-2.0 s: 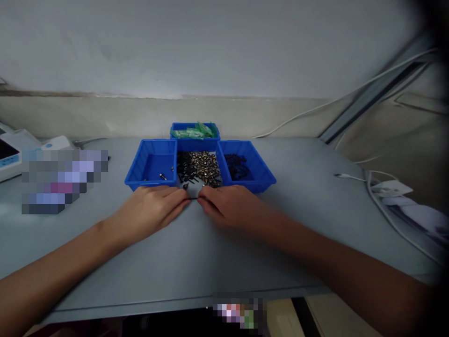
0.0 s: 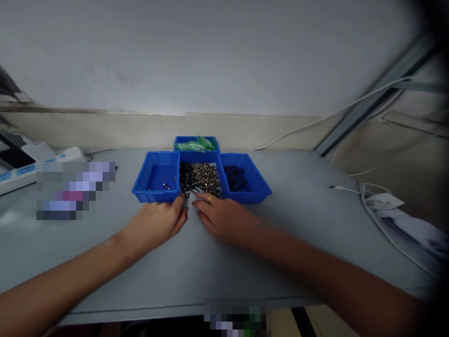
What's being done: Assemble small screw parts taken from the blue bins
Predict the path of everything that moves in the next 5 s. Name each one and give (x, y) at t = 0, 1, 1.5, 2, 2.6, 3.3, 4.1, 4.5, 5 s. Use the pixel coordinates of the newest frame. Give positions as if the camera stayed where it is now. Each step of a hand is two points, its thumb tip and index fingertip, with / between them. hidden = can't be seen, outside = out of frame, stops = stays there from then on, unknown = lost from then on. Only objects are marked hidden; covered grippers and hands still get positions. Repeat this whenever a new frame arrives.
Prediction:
left hand: (185, 211)/(183, 199) (185, 210)/(184, 200) (185, 210)/(186, 198) (184, 209)/(183, 201) (185, 214)/(187, 205) (188, 217)/(183, 217) (189, 217)/(185, 216) (188, 218)/(185, 216) (188, 221)/(187, 221)
right hand: (202, 212)/(196, 206) (197, 206)/(192, 196) (199, 207)/(193, 198) (197, 209)/(192, 193) (200, 223)/(191, 217) (202, 216)/(201, 212) (204, 215)/(207, 218) (203, 216)/(207, 220) (203, 219)/(207, 223)

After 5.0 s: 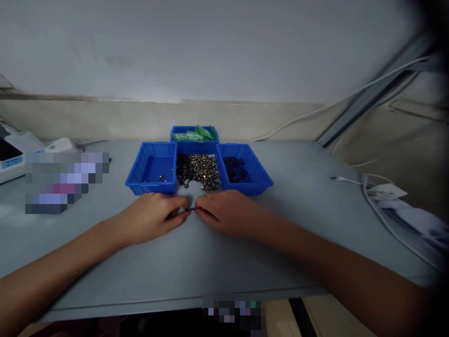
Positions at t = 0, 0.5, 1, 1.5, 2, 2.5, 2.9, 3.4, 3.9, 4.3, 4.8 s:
small black screw: (192, 209) (190, 218) (189, 217) (192, 210) (192, 210) (192, 209) (192, 207) (192, 207) (193, 201) stops
left hand: (184, 214)/(184, 214) (166, 249)/(182, 229) (180, 233)/(182, 228) (184, 216)/(184, 218) (186, 216)/(187, 216) (183, 217)/(183, 216) (187, 213)/(182, 214) (186, 211)/(180, 213) (186, 207)/(180, 210) (186, 209)/(179, 211) (187, 205)/(178, 210)
right hand: (201, 211)/(204, 215) (200, 218)/(202, 221) (199, 217)/(203, 220) (202, 213)/(205, 215) (198, 212)/(201, 215) (198, 216)/(200, 211) (198, 211)/(203, 213) (201, 210)/(203, 209) (200, 208)/(199, 199) (202, 203)/(203, 205) (200, 204)/(202, 202)

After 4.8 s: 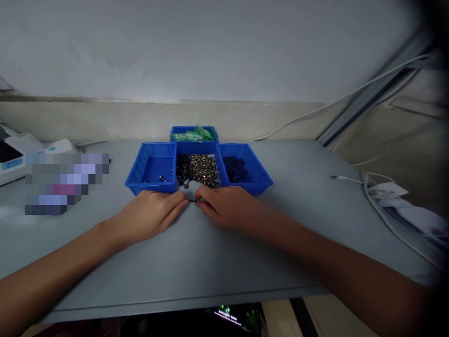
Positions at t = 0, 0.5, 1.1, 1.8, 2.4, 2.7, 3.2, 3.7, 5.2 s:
left hand: (187, 205)/(178, 211) (186, 208)/(177, 213) (186, 207)/(178, 213) (187, 208)/(178, 213) (186, 208)/(180, 213) (188, 209)/(185, 208) (186, 211)/(189, 206) (184, 216)/(191, 213) (186, 214)/(182, 215)
right hand: (200, 205)/(202, 203) (199, 203)/(202, 205) (198, 205)/(203, 206) (198, 204)/(202, 205) (198, 205)/(201, 198) (198, 205)/(204, 206) (199, 208)/(201, 211) stops

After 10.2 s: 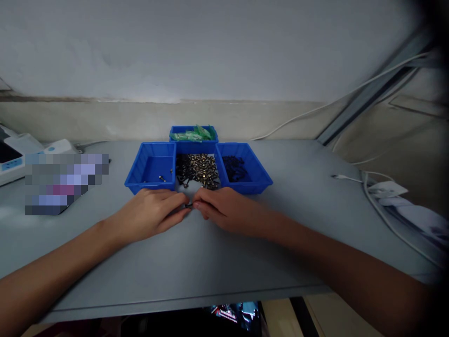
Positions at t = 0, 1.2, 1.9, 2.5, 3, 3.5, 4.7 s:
right hand: (198, 205)/(202, 212) (198, 210)/(201, 214) (198, 208)/(203, 215) (198, 208)/(202, 212) (197, 210)/(198, 211) (196, 215)/(202, 214) (199, 212)/(204, 214)

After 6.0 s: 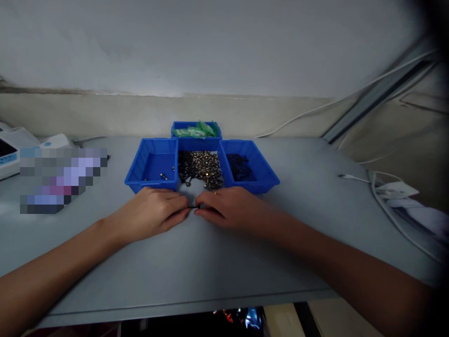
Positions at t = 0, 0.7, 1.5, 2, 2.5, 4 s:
right hand: (198, 212)/(202, 211) (201, 208)/(206, 211) (205, 208)/(205, 210) (205, 208)/(206, 211) (203, 207)/(201, 198) (201, 206)/(203, 201)

